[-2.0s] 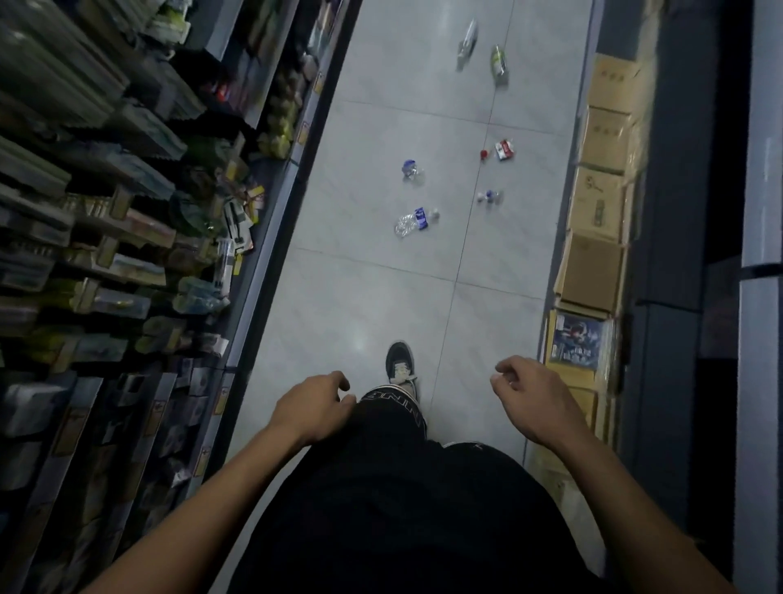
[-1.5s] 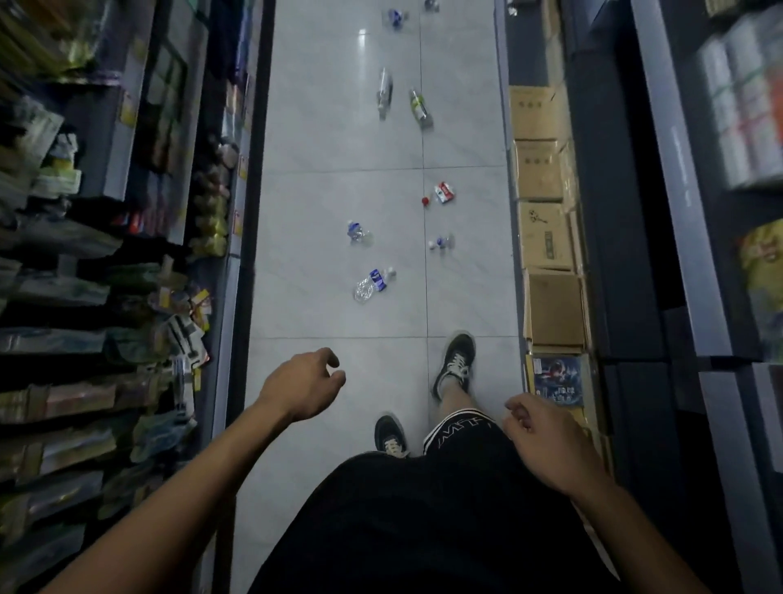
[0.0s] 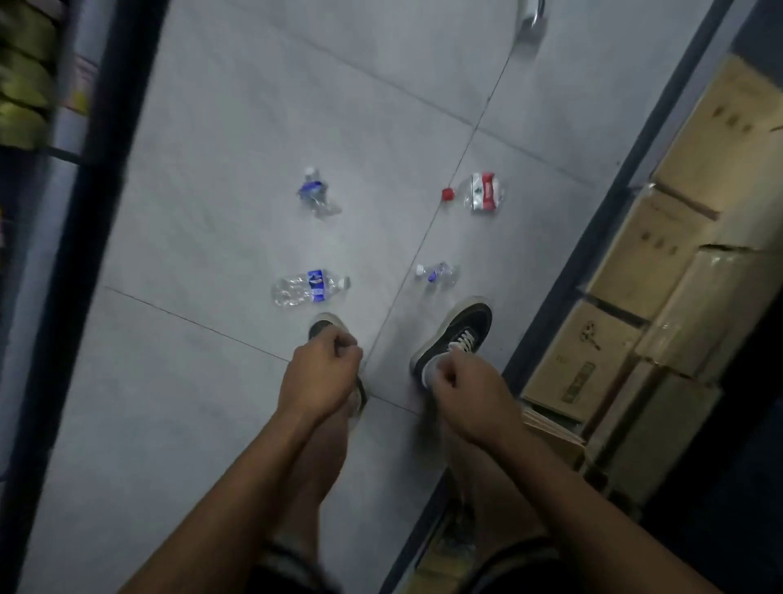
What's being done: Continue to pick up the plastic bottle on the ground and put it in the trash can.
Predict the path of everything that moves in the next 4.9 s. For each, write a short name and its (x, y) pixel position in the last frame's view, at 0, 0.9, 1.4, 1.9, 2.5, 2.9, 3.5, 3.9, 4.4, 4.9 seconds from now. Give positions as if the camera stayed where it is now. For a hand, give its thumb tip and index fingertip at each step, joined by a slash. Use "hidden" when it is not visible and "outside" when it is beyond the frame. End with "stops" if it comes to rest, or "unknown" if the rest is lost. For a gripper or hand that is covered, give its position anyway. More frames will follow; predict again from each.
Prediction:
clear bottle with blue label: (310, 288) (274, 283) (290, 297) (312, 321) outside hidden outside outside outside outside
small crushed blue-label bottle: (436, 273) (419, 278) (406, 299) (417, 350) outside outside outside outside outside outside
left hand: (356, 347)/(362, 347) (312, 297)/(282, 254) (306, 298)/(283, 282) (341, 350)/(325, 278) unknown
right hand: (432, 370)/(432, 372) (412, 286)/(426, 268) (398, 306)/(413, 296) (394, 365)/(423, 344) outside outside outside outside outside outside

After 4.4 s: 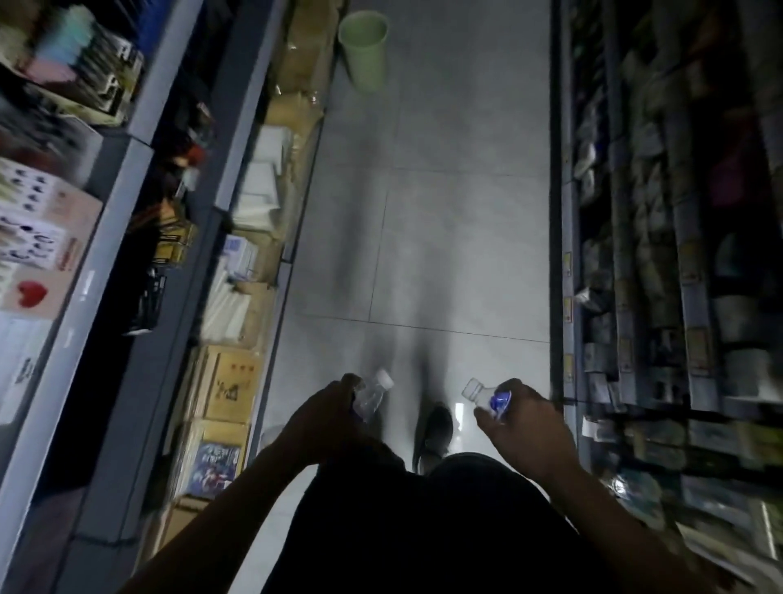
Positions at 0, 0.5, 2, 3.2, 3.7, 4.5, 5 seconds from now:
clear bottle with blue label: (366, 399) (324, 310) outside hidden outside outside outside
small crushed blue-label bottle: (493, 400) (428, 246) outside outside outside outside outside
left hand: (367, 421)/(363, 389) (328, 327)/(319, 309) outside unknown
right hand: (476, 404)/(496, 397) (415, 258)/(435, 255) outside outside outside outside outside/(375, 0)

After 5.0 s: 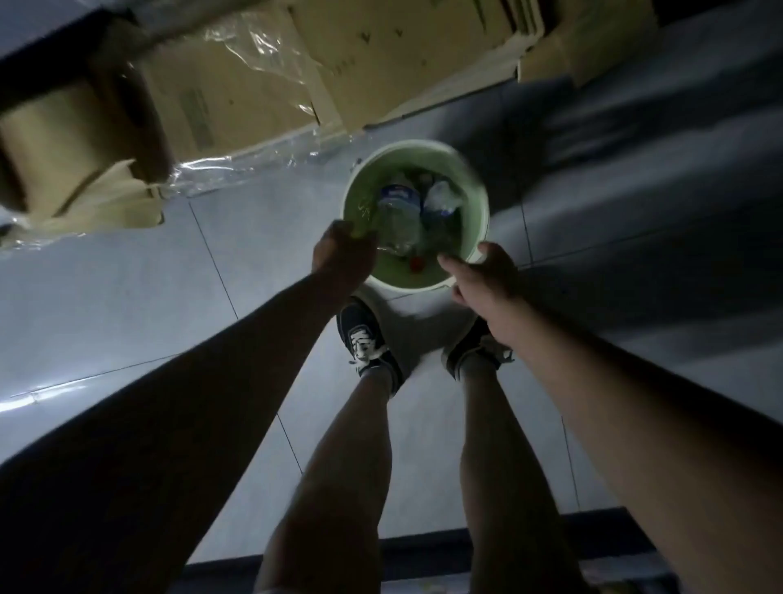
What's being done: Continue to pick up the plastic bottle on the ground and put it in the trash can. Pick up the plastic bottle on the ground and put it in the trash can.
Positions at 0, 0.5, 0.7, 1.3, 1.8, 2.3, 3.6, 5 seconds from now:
left hand: (376, 239)/(365, 237) (328, 483)/(338, 458) outside outside outside outside outside outside
right hand: (435, 253)/(460, 257) (460, 496)/(470, 443) outside unknown

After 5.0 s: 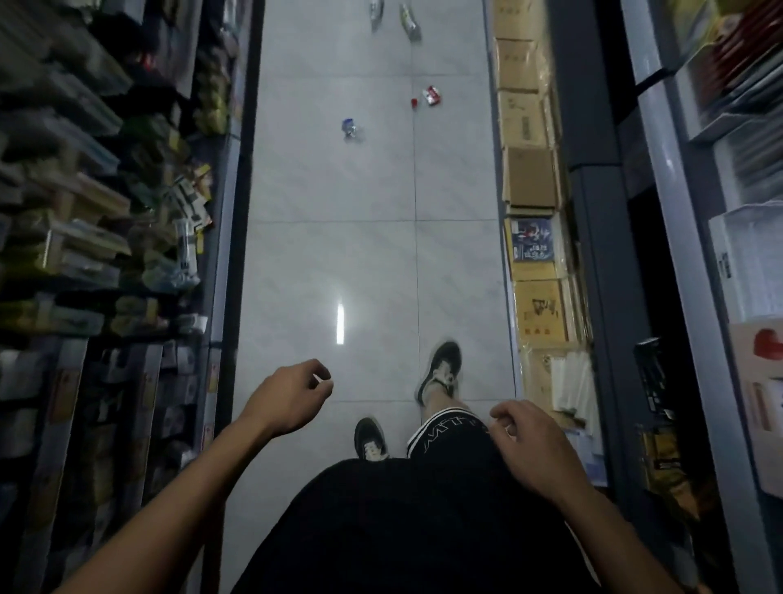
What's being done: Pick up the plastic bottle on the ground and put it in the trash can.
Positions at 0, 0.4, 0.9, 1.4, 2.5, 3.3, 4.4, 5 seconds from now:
crumpled blue-label bottle: (351, 129) (351, 129) (351, 129) (351, 129) (351, 129) (347, 126) outside outside
crushed bottle with red cap and label: (429, 97) (429, 97) (429, 97) (429, 97) (429, 97) (421, 104) outside outside
left hand: (331, 373)/(331, 370) (372, 252)/(370, 260) (326, 134)/(326, 145) outside outside (361, 120)/(341, 123) outside outside
right hand: (494, 415)/(492, 412) (518, 236)/(515, 238) (453, 70)/(453, 76) outside outside (424, 104)/(417, 95) outside outside

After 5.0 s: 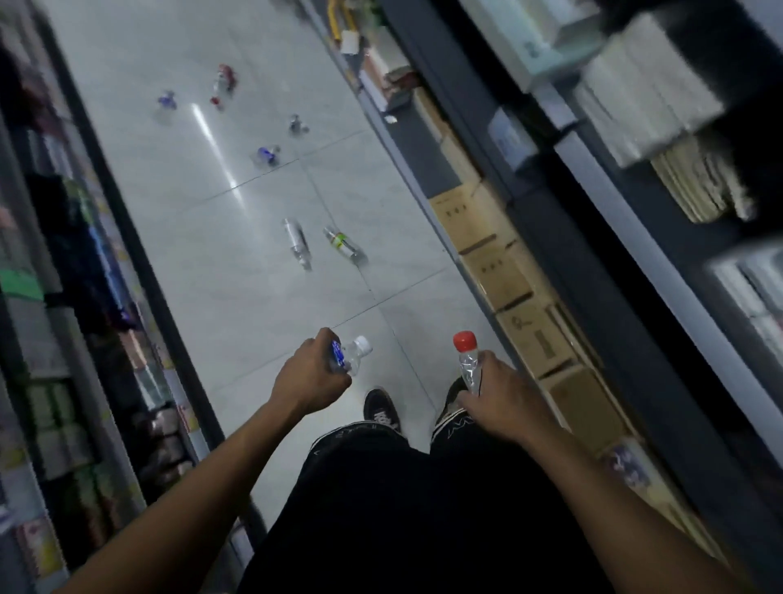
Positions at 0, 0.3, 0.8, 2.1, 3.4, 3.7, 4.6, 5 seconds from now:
crumpled blue-label bottle: (346, 354) (421, 402) outside outside outside outside outside outside
crushed bottle with red cap and label: (470, 366) (540, 491) outside outside outside outside hidden hidden
left hand: (349, 374)/(339, 352) (411, 415)/(410, 386) outside outside outside outside outside outside
right hand: (462, 396)/(476, 368) (518, 509)/(542, 484) outside outside outside outside unknown

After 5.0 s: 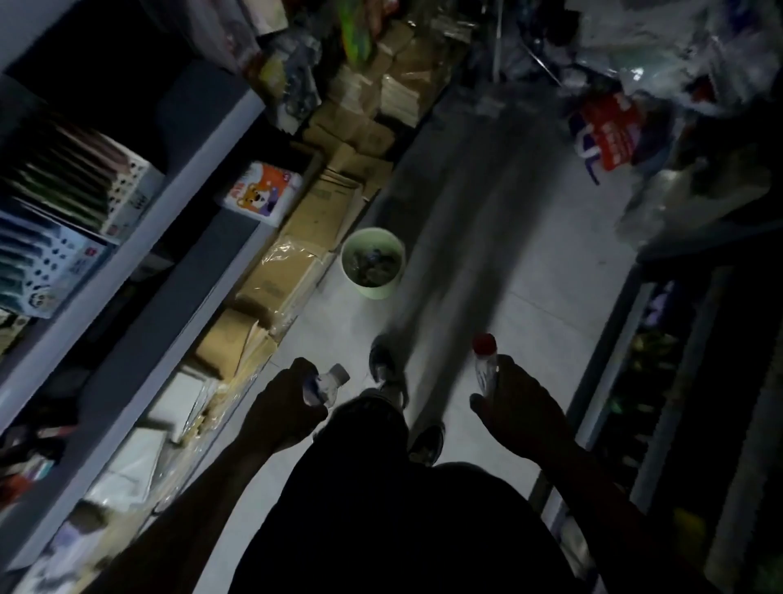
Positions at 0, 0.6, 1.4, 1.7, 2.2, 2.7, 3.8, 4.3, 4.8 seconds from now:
crumpled blue-label bottle: (323, 386) (327, 212) (367, 250) (359, 248) hidden hidden hidden hidden hidden
crushed bottle with red cap and label: (487, 367) (422, 212) (384, 239) (375, 230) hidden hidden hidden hidden hidden
left hand: (325, 408)/(315, 376) (349, 245)/(320, 232) (373, 259)/(369, 275) (374, 274)/(376, 281) (373, 267)/(370, 271) (443, 360)/(439, 365) (456, 440)/(457, 447) (451, 541)/(454, 538) outside
right hand: (468, 395)/(488, 361) (416, 250)/(425, 240) (381, 252)/(390, 255) (394, 260)/(401, 263) (406, 231)/(404, 234) (427, 282)/(422, 285) (370, 362)/(365, 364) (294, 519)/(290, 518) outside

